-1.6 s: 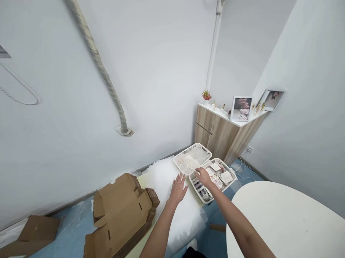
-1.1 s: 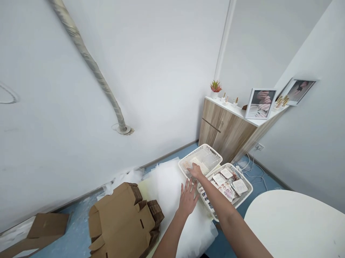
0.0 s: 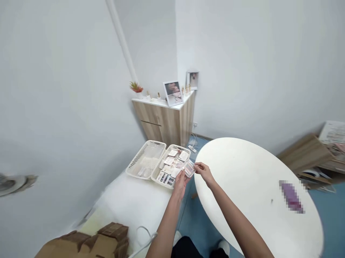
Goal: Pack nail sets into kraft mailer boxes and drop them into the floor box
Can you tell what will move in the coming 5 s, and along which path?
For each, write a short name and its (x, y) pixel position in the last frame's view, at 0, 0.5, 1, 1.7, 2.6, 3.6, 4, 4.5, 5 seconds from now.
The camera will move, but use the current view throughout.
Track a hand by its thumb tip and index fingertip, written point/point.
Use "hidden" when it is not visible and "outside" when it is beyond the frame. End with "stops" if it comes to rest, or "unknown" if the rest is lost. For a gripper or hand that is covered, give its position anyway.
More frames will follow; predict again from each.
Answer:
small clear plastic case: (189, 169) (235, 179) (244, 186) (240, 187) (236, 192) stops
card of dark press-on nails: (163, 177) (163, 177) (163, 177) (163, 177) (163, 177) (163, 177) (163, 177) (165, 173) (206, 164)
left hand: (185, 170)/(188, 167) (230, 178)/(231, 176) (242, 183)/(239, 181) (231, 180)/(231, 182) (219, 187)/(219, 180) (178, 195)/(172, 182) (175, 195)/(171, 183) (175, 195)/(171, 182) (180, 191)/(175, 179)
right hand: (194, 166)/(193, 165) (233, 186)/(231, 173) (246, 190)/(240, 180) (249, 187)/(242, 185) (242, 190)/(240, 186) (172, 177)/(167, 171) (170, 179)/(163, 175) (168, 173)/(167, 173) (209, 163)/(208, 164)

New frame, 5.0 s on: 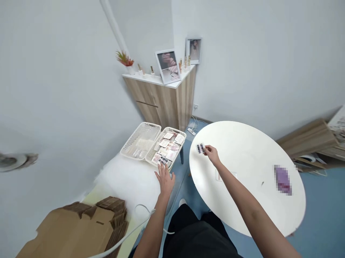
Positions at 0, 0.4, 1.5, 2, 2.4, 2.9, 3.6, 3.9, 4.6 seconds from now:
small clear plastic case: (222, 176) (222, 176) (229, 174) (231, 174) (231, 178) (231, 175) (229, 173) (236, 166) (242, 162)
card of dark press-on nails: (201, 148) (222, 172) (222, 174) (224, 175) (227, 178) (229, 175) (227, 173) (234, 166) (242, 162)
left hand: (173, 172)/(168, 162) (208, 181)/(209, 170) (218, 189)/(220, 177) (221, 194)/(223, 181) (221, 185)/(226, 181) (219, 185)/(226, 176) (219, 186)/(224, 175) (221, 195)/(220, 175) (227, 196)/(224, 177)
right hand: (203, 148)/(202, 149) (226, 171)/(227, 173) (233, 177)/(232, 177) (241, 175)/(237, 174) (234, 181)/(229, 175) (231, 189)/(225, 179) (226, 181)/(227, 174) (234, 172)/(234, 166) (232, 167)/(230, 163)

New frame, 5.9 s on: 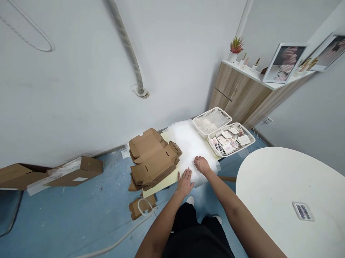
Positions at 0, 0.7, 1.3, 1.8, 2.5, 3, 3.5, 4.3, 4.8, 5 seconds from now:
small clear plastic case: (303, 211) (303, 211) (303, 211) (303, 211) (303, 211) (303, 211) (303, 211) (303, 211) (303, 204) (303, 203)
card of dark press-on nails: (303, 211) (303, 211) (303, 211) (303, 211) (303, 211) (303, 211) (303, 211) (303, 211) (302, 204) (302, 203)
white foam wrap sheet: (190, 149) (190, 149) (190, 149) (192, 152) (191, 152) (196, 150) (259, 190) (284, 213) (292, 211) (292, 211)
left hand: (193, 182)/(192, 170) (191, 182)/(191, 171) (185, 168)/(189, 158) (201, 164)/(202, 165) (194, 157)/(196, 159) (203, 164)/(210, 159) (262, 209)/(274, 209) (255, 214)/(265, 217) (272, 220)/(270, 200) (274, 222)/(275, 200)
right hand: (196, 164)/(195, 164) (190, 165)/(189, 165) (194, 162)/(193, 162) (209, 161)/(206, 156) (204, 161)/(201, 151) (219, 161)/(211, 155) (301, 213)/(290, 195) (315, 256)/(306, 238) (296, 207)/(307, 203) (298, 207)/(308, 202)

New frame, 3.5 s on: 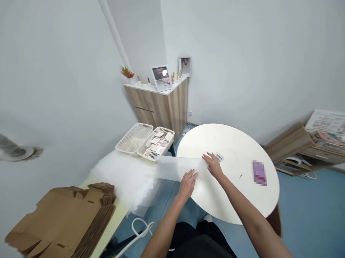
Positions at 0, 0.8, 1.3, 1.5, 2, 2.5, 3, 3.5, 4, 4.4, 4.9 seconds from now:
small clear plastic case: (218, 157) (218, 157) (218, 155) (218, 155) (228, 155) (217, 161) (215, 166) (213, 172) stops
card of dark press-on nails: (218, 157) (218, 157) (218, 156) (218, 155) (228, 155) (216, 162) (214, 166) (212, 172) (212, 172) hidden hidden
white foam wrap sheet: (182, 169) (208, 170) (209, 165) (209, 165) (209, 165) (209, 165) (215, 159) (216, 164) (214, 171) stops
left hand: (192, 180)/(198, 174) (198, 186)/(206, 182) (210, 180)/(204, 167) (212, 180)/(206, 165) (215, 174)/(216, 159) (207, 174)/(209, 164) (204, 175)/(207, 174) (205, 178)/(207, 180) (201, 172)/(203, 173) (202, 173)/(206, 169) (206, 178)/(213, 173)
right hand: (210, 163)/(201, 157) (234, 180)/(228, 174) (217, 160)/(220, 153) (218, 159)/(220, 152) (227, 159)/(228, 152) (217, 167)/(216, 157) (216, 174)/(216, 166) (220, 187)/(219, 183) (223, 177)/(223, 180) (222, 176)/(223, 177) (220, 177)/(218, 170)

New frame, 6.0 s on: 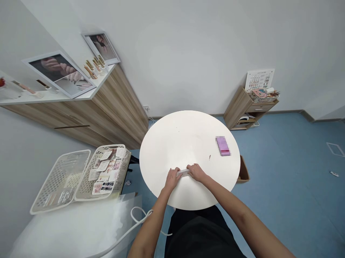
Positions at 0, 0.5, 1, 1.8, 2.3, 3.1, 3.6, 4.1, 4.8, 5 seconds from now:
white foam wrap sheet: (183, 170) (183, 168) (184, 169) (185, 177) (184, 172) (183, 169) (181, 169) (177, 170) (179, 168) (182, 166)
left hand: (181, 173)/(181, 172) (180, 169)/(179, 168) (175, 171)/(173, 168) (182, 185)/(186, 175) (181, 171)/(182, 171) (184, 179)/(187, 170) (187, 182)/(189, 171) (177, 182)/(177, 170) (177, 174)/(178, 174) (183, 173)/(183, 170)
right hand: (190, 172)/(187, 170) (188, 168)/(186, 165) (196, 166)/(194, 162) (191, 183)/(186, 175) (189, 171)/(187, 170) (195, 167)/(198, 161) (194, 170)/(194, 169) (188, 180)/(184, 174) (188, 181)/(183, 172) (189, 181)/(183, 169)

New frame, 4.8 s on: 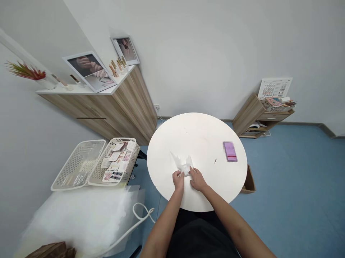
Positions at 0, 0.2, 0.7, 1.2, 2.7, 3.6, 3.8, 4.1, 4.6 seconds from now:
white foam wrap sheet: (184, 167) (187, 166) (187, 164) (187, 166) (183, 158) (184, 164) stops
left hand: (182, 172)/(183, 173) (187, 172)/(188, 169) (187, 178)/(192, 171) (186, 176)/(190, 169) (177, 171)/(180, 164) outside outside outside outside
right hand: (192, 181)/(187, 172) (193, 181)/(188, 169) (197, 177)/(189, 169) (194, 175)/(189, 173) (188, 157)/(185, 155) outside outside outside outside

